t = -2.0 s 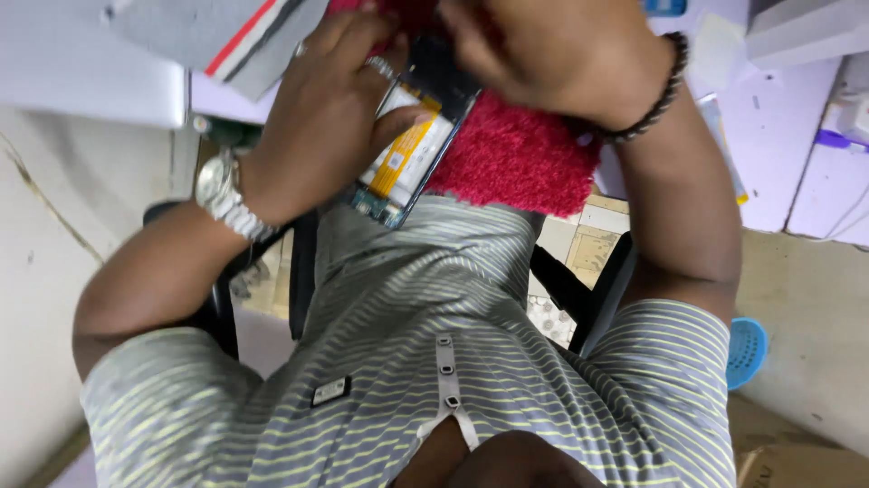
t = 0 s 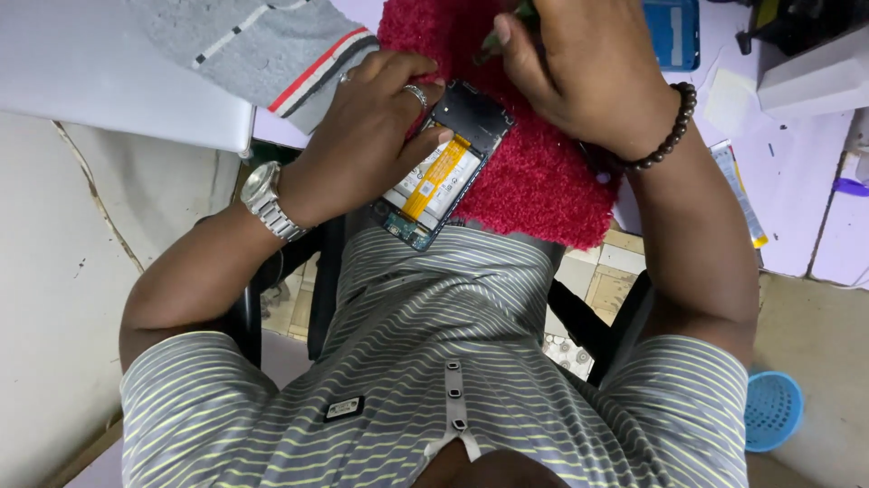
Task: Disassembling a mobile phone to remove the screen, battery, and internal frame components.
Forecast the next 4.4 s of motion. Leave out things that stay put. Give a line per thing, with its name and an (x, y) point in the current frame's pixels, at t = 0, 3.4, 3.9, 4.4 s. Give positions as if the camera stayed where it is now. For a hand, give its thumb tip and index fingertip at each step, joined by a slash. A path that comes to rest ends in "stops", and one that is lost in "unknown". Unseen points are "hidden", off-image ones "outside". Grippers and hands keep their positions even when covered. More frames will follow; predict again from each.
left hand: (453, 131)/(442, 90) (441, 64)/(444, 69) (452, 74)/(442, 61) (438, 48)/(439, 51)

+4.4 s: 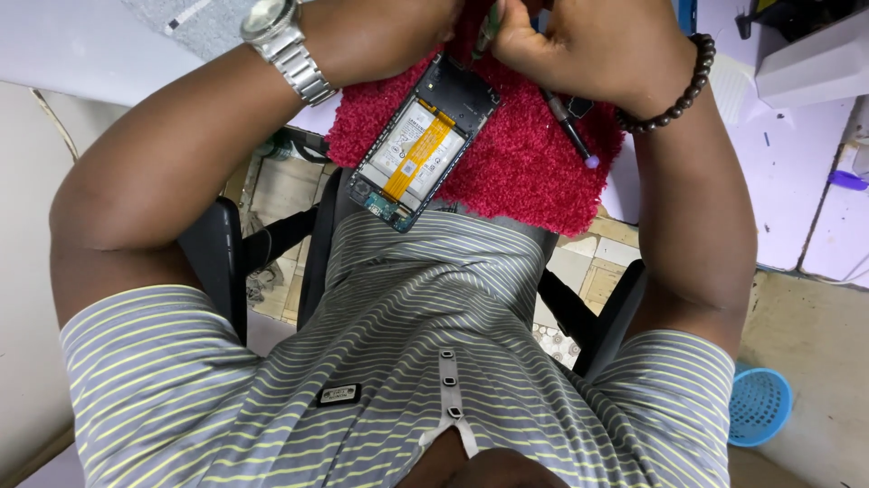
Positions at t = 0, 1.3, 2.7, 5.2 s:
green screwdriver: (490, 23) (460, 21) (433, 53) (602, 144)
left hand: (428, 23)/(429, 26) (447, 261)/(425, 142) (449, 234)/(424, 146) (458, 45)/(430, 71)
right hand: (510, 11)/(567, 41) (457, 24)/(479, 18) (435, 67)/(438, 45) (603, 53)/(637, 59)

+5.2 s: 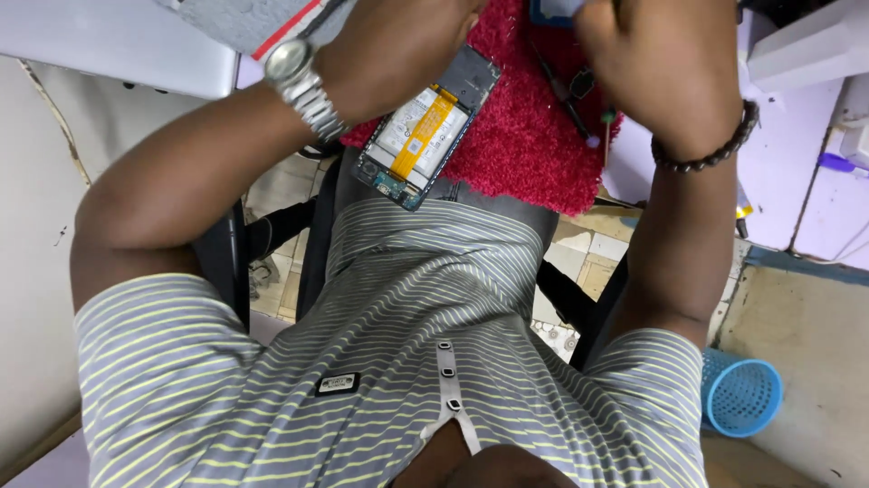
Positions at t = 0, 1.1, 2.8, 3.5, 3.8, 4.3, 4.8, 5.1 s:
opened smartphone: (426, 127) (430, 118) (441, 130) (563, 88) (526, 89) (506, 90) (494, 70) (496, 76)
green screwdriver: (608, 115) (588, 85) stops
black motherboard cover plate: (468, 75) (444, 63) hidden hidden hidden hidden hidden hidden
left hand: (465, 23)/(437, 48) (412, 240)/(433, 163) (426, 201)/(440, 190) (474, 184)/(505, 192) (519, 123)/(505, 51) (508, 110)/(495, 70) (499, 88)/(486, 36) (501, 87)/(489, 42)
right hand: (607, 31)/(641, 35) (459, 95)/(455, 55) unknown

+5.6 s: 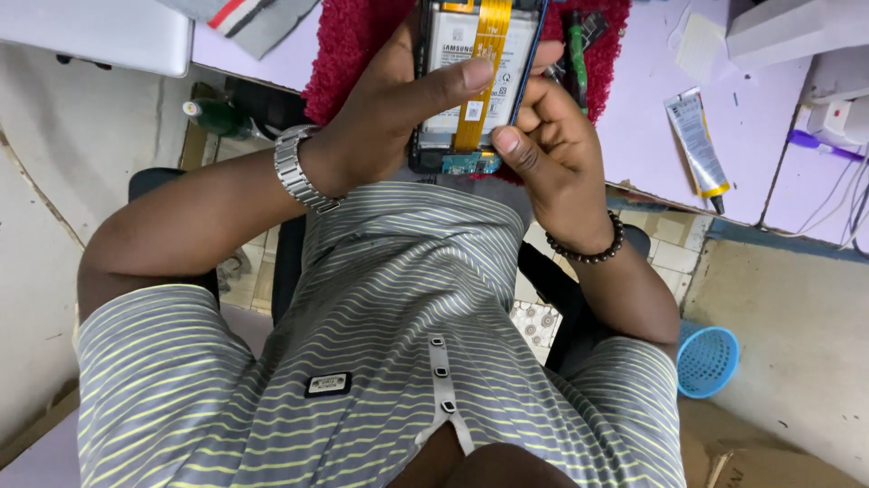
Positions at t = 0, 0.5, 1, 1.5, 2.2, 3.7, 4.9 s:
opened smartphone: (479, 54) (450, 52) (471, 79) (518, 114) (525, 116) (453, 53) (527, 104)
left hand: (481, 69)/(493, 15) (459, 50)/(467, 24) (486, 80)/(512, 89) (508, 159)/(521, 104) (509, 168)/(525, 83) (470, 62)/(481, 41) (498, 154)/(521, 80)
right hand: (499, 133)/(488, 97) (513, 121)/(495, 95) (548, 113)/(563, 116) (538, 120)/(559, 120) (535, 124)/(554, 127) (467, 138)/(482, 146) (525, 121)/(539, 120)

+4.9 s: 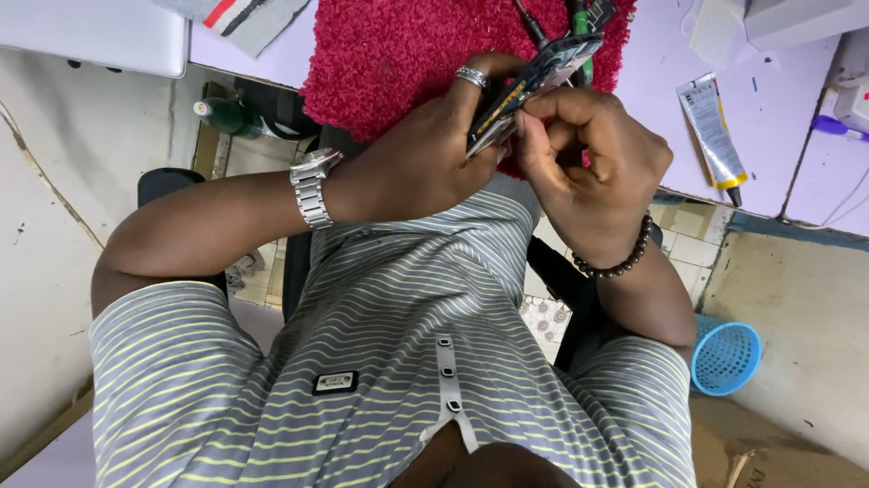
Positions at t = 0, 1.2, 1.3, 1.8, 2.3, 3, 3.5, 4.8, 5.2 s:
opened smartphone: (527, 92) (441, 43) (441, 42) (448, 47) (440, 43) (487, 58) (462, 52) (558, 68) (558, 78)
left hand: (498, 145)/(520, 67) (464, 43)/(479, 22) (465, 43)/(477, 21) (469, 55)/(466, 16) (463, 45)/(454, 13) (509, 84)/(520, 13) (503, 79)/outside (500, 132)/(574, 23) (510, 144)/(583, 39)
right hand: (525, 110)/(539, 109) (476, 126)/(490, 129) (474, 129)/(487, 130) (474, 127)/(476, 133) (468, 129)/(474, 126) (486, 124)/(496, 46) (449, 121)/(495, 42) (575, 109)/(568, 61) (569, 113)/(575, 82)

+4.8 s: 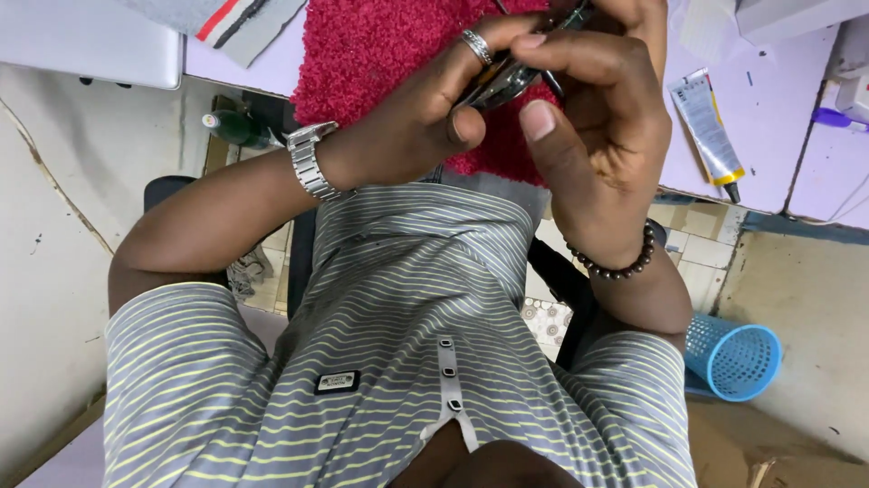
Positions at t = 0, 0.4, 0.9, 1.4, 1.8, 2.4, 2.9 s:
opened smartphone: (523, 65) (522, 75) (522, 84) (528, 82) (511, 61) (493, 67) (489, 88)
left hand: (467, 130)/(544, 22) (476, 141)/(553, 37) (485, 159)/(541, 35) (479, 159)/(541, 25) (467, 140)/(529, 8) (451, 132)/(518, 16) (489, 137)/(522, 32)
right hand: (536, 104)/(530, 58) (531, 108)/(539, 78) (546, 133)/(540, 102) (544, 135)/(562, 49) (514, 116)/(551, 41) (442, 142)/(518, 53) (433, 166)/(512, 96)

